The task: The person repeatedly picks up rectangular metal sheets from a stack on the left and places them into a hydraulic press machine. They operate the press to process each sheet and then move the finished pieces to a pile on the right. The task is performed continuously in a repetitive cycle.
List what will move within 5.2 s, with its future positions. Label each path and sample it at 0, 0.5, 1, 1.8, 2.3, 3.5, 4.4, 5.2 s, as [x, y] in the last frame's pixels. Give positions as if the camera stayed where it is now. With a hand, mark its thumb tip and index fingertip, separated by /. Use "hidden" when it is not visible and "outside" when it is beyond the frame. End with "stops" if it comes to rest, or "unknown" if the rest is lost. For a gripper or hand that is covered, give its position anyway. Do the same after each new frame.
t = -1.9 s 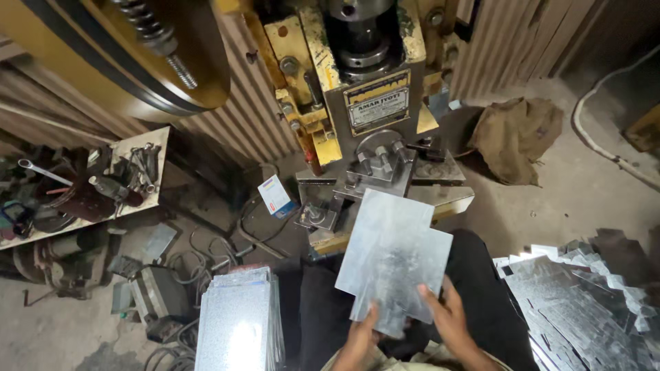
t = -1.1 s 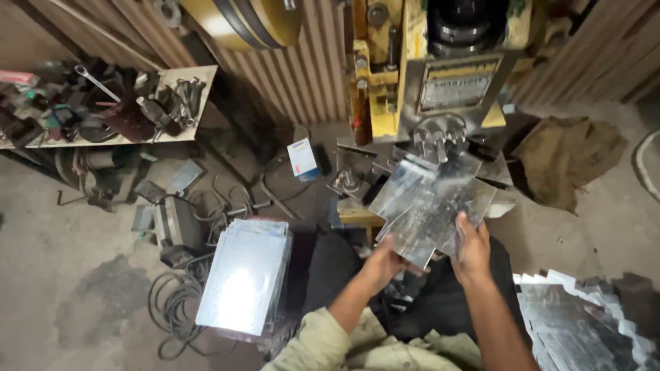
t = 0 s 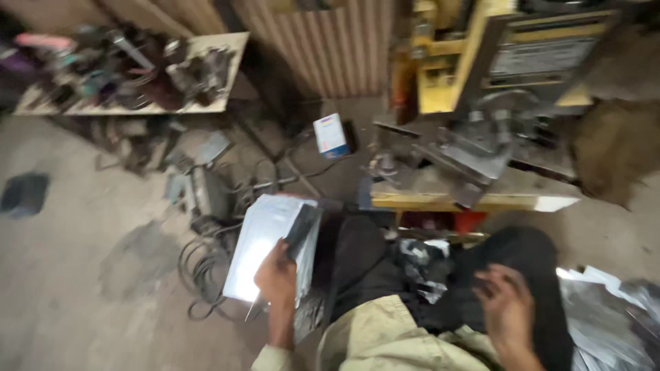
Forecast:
shiny metal sheet: [284, 258] [485, 258] [507, 196] [470, 244] [489, 199] [521, 191] [484, 231] [490, 203]
left hand: [285, 256]/[282, 241] [433, 212]/[428, 191] [478, 270]/[495, 225] [432, 277]/[429, 262] [471, 232]/[460, 209] [474, 280]/[497, 226] [432, 257]/[436, 248] [457, 222]/[455, 210]
right hand: [499, 276]/[495, 270] [491, 281]/[491, 268] [517, 201]/[511, 191] [492, 270]/[498, 253] [542, 206]/[531, 193] [513, 197]/[521, 184] [501, 260]/[502, 245] [534, 201]/[530, 193]

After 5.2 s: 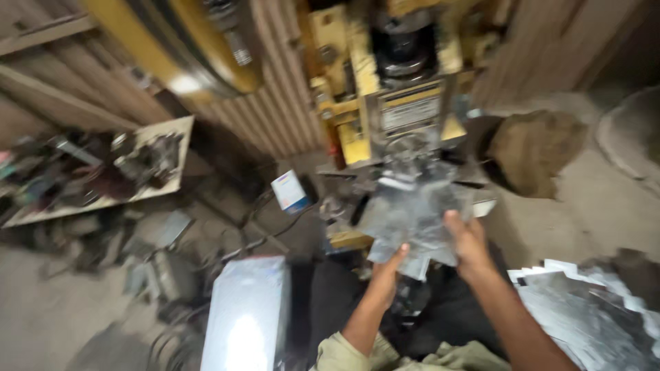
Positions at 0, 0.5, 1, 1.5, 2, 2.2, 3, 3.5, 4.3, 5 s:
shiny metal sheet: [245, 319] [232, 336] [286, 298] [426, 257] [431, 209] [431, 214] [408, 261] [420, 216] [437, 260] [442, 201]
left hand: [402, 248]/[399, 238] [278, 322]/[245, 312] [274, 312]/[267, 298] [369, 223]/[365, 203] [398, 260]/[413, 228] [397, 243]/[410, 223] [394, 293]/[395, 285] [413, 244]/[397, 228] [393, 316]/[409, 285] [411, 241]/[420, 218]

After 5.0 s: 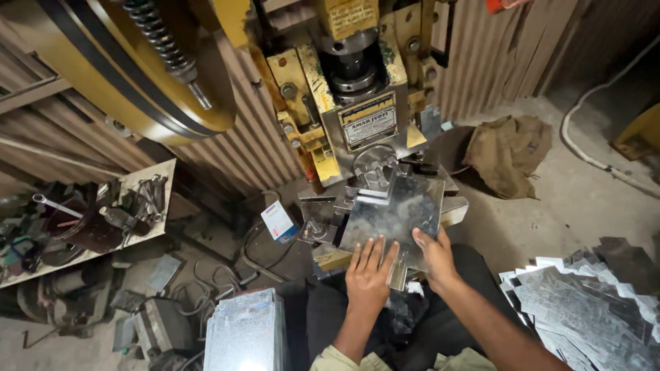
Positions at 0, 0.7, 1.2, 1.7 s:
shiny metal sheet: [394, 222] [394, 277] [390, 228] [399, 237]
left hand: [389, 264]/[395, 241] [381, 320]/[379, 305] [385, 256]/[372, 245] [388, 271]/[384, 258]
right hand: [416, 230]/[418, 219] [420, 298]/[418, 286] [420, 228]/[415, 220] [431, 237]/[426, 228]

